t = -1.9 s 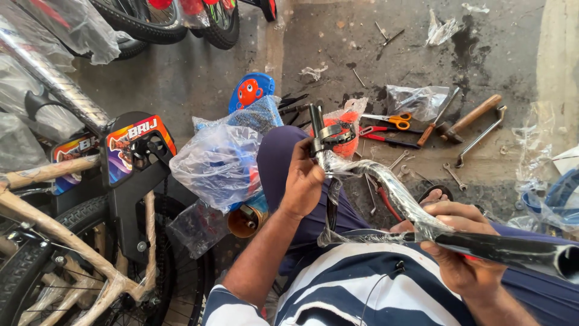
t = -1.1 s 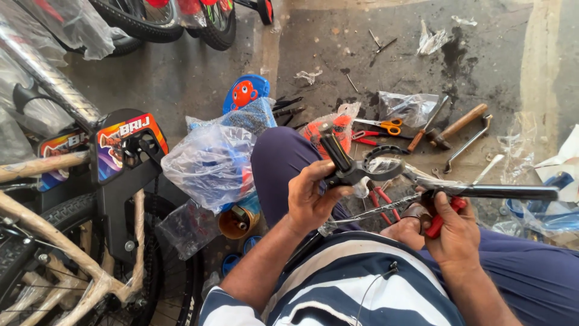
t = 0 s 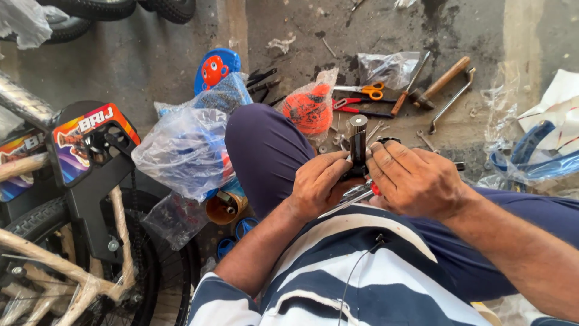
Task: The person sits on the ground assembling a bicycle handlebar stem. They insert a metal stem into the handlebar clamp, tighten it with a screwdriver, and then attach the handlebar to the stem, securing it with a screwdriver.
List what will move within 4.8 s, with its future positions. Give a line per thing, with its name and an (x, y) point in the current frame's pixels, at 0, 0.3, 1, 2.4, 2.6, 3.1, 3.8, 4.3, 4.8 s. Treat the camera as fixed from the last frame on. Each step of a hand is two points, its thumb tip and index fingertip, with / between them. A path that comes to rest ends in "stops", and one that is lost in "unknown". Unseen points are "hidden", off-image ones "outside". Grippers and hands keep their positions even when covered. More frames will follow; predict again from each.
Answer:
black handlebar with stem, plastic-wrapped: (358, 172) (355, 169) (349, 170) (350, 160) (354, 151) (370, 141) (368, 145) (372, 151) (373, 150)
red-handled screwdriver: (366, 192) (383, 183) (448, 155) (442, 154) (457, 157) (403, 181) (428, 183) (440, 170) (434, 168)
left hand: (361, 182)/(350, 161) (362, 186)/(361, 144) (381, 165)/(374, 155) (382, 160)/(383, 141) (396, 161)/(387, 133) (405, 108)/(393, 106) (398, 140)/(371, 118) (403, 141)/(369, 130) (404, 149)/(371, 135)
right hand: (362, 193)/(374, 156) (389, 168)/(382, 150) (442, 167)/(451, 151) (433, 168)/(440, 150) (445, 154)/(458, 152) (388, 182)/(397, 162) (424, 194)/(429, 173) (439, 186)/(433, 165) (449, 187)/(432, 167)

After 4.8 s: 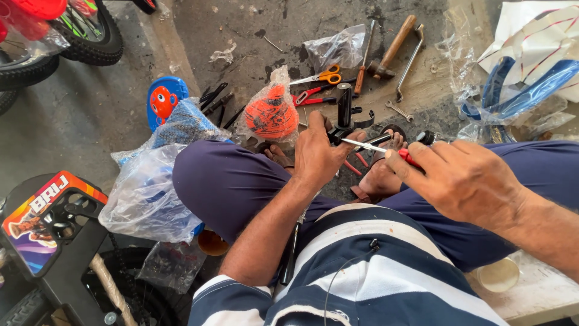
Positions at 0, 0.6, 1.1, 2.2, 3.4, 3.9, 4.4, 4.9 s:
black handlebar with stem, plastic-wrapped: (335, 145) (336, 145) (338, 147) (340, 146) (338, 145) (333, 136) (332, 97) (347, 105)
red-handled screwdriver: (396, 153) (396, 158) (395, 166) (397, 162) (394, 159) (406, 135) (377, 122) (362, 115)
left hand: (364, 135)/(329, 129) (365, 136)/(330, 131) (368, 140)/(331, 134) (367, 139)/(330, 134) (366, 140)/(329, 133) (360, 133)/(324, 129) (340, 64)/(320, 53) (323, 83)/(323, 88)
right hand: (417, 170)/(394, 153) (415, 178)/(397, 157) (401, 173)/(396, 155) (407, 179)/(410, 161) (403, 170)/(405, 159) (419, 151)/(418, 131) (393, 117)/(394, 99) (379, 116)/(382, 104)

